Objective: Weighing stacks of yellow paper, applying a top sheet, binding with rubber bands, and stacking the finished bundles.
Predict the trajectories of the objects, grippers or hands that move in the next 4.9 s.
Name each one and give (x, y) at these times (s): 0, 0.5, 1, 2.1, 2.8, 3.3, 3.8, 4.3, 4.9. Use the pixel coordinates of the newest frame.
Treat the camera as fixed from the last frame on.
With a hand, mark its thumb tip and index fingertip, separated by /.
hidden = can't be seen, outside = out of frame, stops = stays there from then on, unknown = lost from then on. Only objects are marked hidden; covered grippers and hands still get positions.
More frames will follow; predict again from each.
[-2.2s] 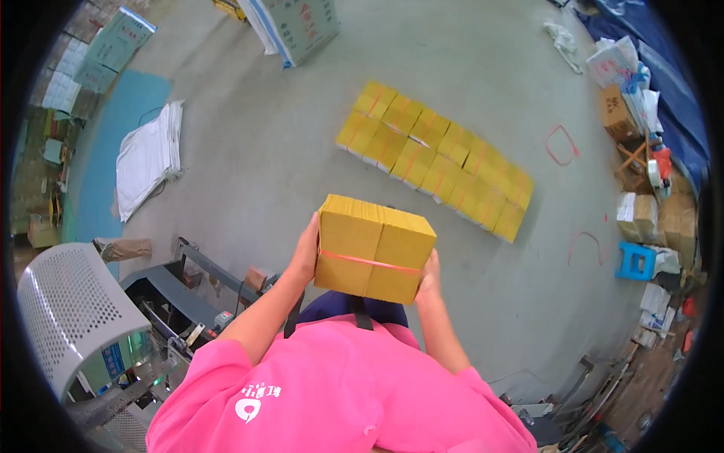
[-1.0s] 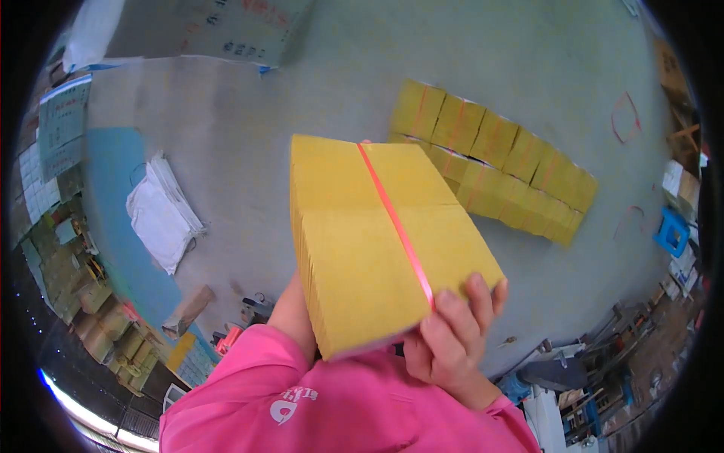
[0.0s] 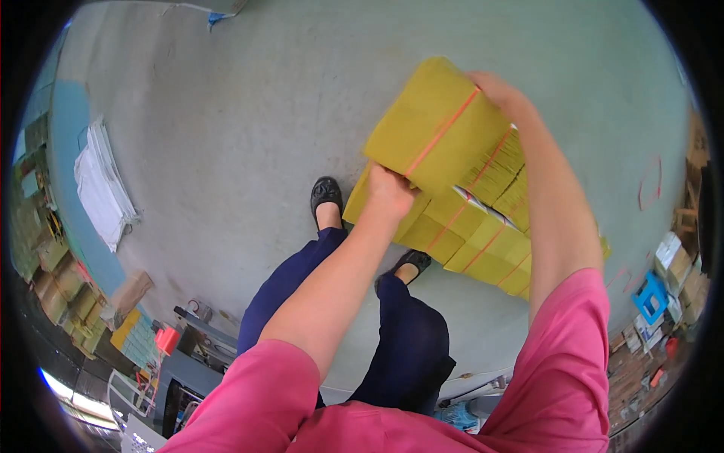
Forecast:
yellow paper bundle with red band: (439, 127) (445, 121) (401, 137) hidden hidden hidden hidden hidden hidden
left hand: (384, 146)/(409, 143) (398, 146)/(423, 143) (304, 268)/(330, 255) (440, 433)/(441, 427) outside outside outside outside outside
right hand: (461, 80)/(453, 87) (476, 67)/(472, 70) (381, 364)/(373, 351) (370, 425)/(370, 418) (325, 449)/(327, 446) outside outside outside outside

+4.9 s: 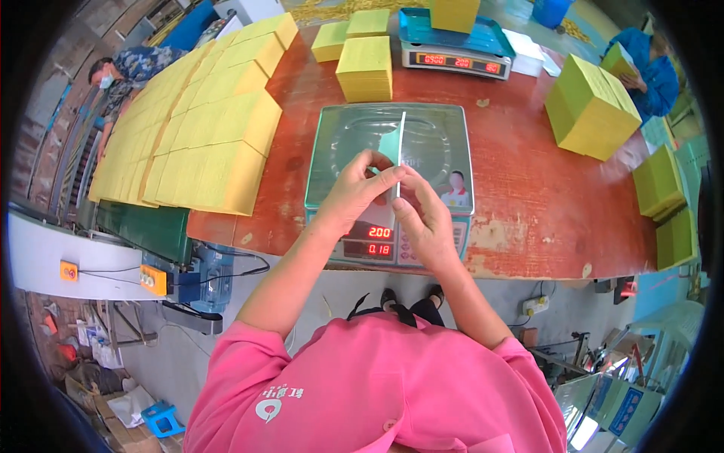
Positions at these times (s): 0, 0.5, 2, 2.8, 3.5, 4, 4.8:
yellow paper stack: (583, 109) (583, 109) (583, 109) (583, 109) (583, 109) (583, 109) (556, 103)
white top sheet: (397, 159) (392, 169) (379, 175) (375, 146) (602, 117) (560, 67) (548, 71)
white top sheet: hidden (404, 167) (392, 168) (395, 171) (613, 256) (605, 221) (605, 219)
left hand: (403, 172)/(393, 172) (389, 166)/(388, 171) (391, 147)/(390, 160) (369, 181)/(380, 172) (602, 113)/(592, 64) (556, 60)/(554, 47) (568, 63)/(554, 58)
right hand: (396, 203)/(401, 177) (407, 198)/(408, 174) (416, 174)/(409, 163) (414, 177)/(422, 177) (621, 260)/(623, 254) (614, 227)/(616, 217) (616, 226)/(617, 218)

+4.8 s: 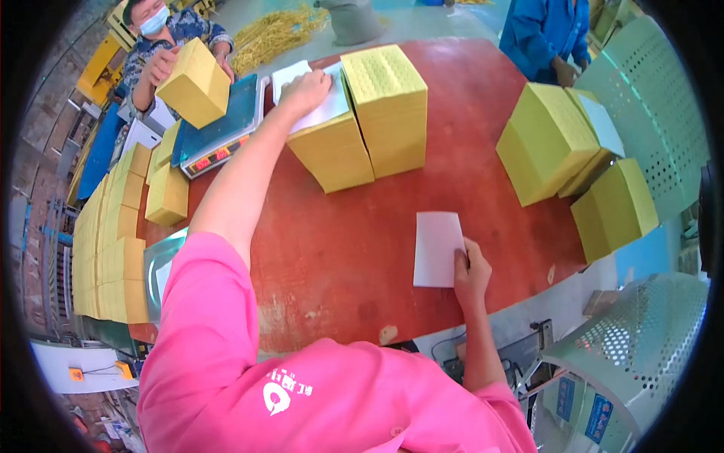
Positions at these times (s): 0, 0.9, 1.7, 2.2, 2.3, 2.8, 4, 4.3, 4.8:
yellow paper stack: (329, 136) (334, 376) (473, 446) (479, 451) (477, 449) (479, 452) outside outside outside
white top sheet: (317, 100) (313, 378) hidden hidden hidden hidden outside outside (508, 447)
white top sheet: (438, 249) (375, 363) outside outside outside outside hidden hidden hidden
left hand: (331, 75)/(325, 76) (332, 354)/(344, 320) (480, 440)/(495, 426) (502, 438)/(504, 427) (500, 434)/(499, 427) (501, 443)/(499, 441) outside outside outside
right hand: (463, 251)/(463, 239) (381, 369)/(375, 352) outside outside outside outside outside outside outside

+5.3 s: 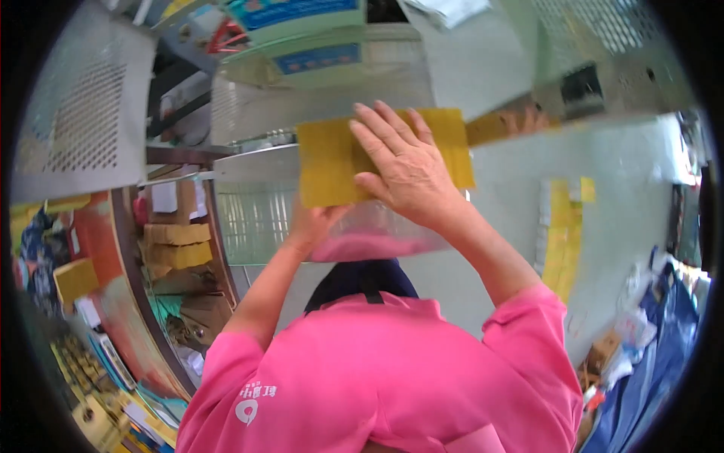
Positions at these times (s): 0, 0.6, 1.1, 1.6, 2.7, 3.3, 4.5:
yellow paper stack: (382, 156) (360, 159) (350, 202) (350, 202) (361, 166) (356, 129) (344, 127)
white top sheet: hidden (445, 172) (420, 179) (416, 176) hidden hidden hidden
left hand: (351, 205)/(345, 186) (324, 201)/(317, 186) (291, 207)/(292, 201) (292, 209)/(290, 199) (286, 165)/(302, 149) (295, 140)/(299, 120) (284, 124)/(301, 115)
right hand: (368, 181)/(365, 125) (428, 196)/(436, 162) (428, 190)/(416, 188) (423, 190)/(418, 185) (434, 151)/(419, 137) (430, 115)/(411, 105) (400, 118)/(385, 109)

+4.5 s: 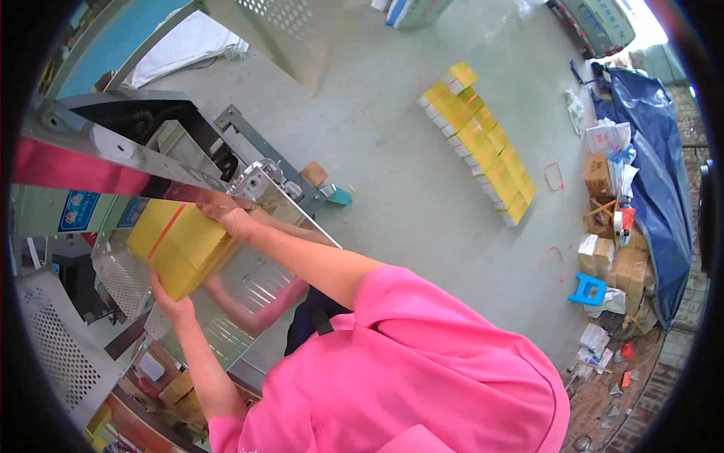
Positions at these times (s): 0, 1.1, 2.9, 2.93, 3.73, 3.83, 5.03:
yellow paper stack: (181, 241) (225, 280) (410, 283) (422, 279) (502, 158) (503, 148) (472, 103)
left hand: (150, 272)/(157, 253) (193, 308)/(204, 301) (368, 264)/(368, 256) (391, 254)/(390, 247) (484, 122)/(483, 133) (485, 112)/(488, 124) (458, 98)/(461, 103)
right hand: (199, 205)/(191, 204) (251, 231)/(249, 241) (439, 266)/(431, 257) (452, 262)/(443, 253) (523, 161)/(514, 159) (522, 149)/(514, 149) (475, 92)/(471, 94)

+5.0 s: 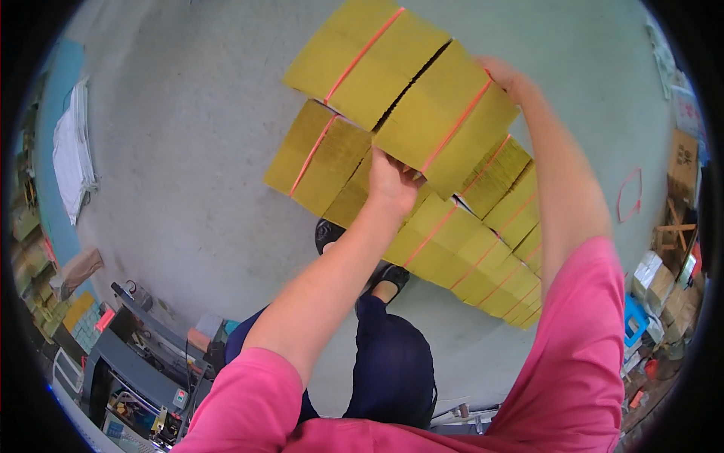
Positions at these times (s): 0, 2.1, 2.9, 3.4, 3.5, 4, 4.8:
left hand: (381, 134)/(405, 133) outside outside stops
right hand: (461, 68)/(454, 70) (291, 445)/(289, 439) outside outside outside outside outside

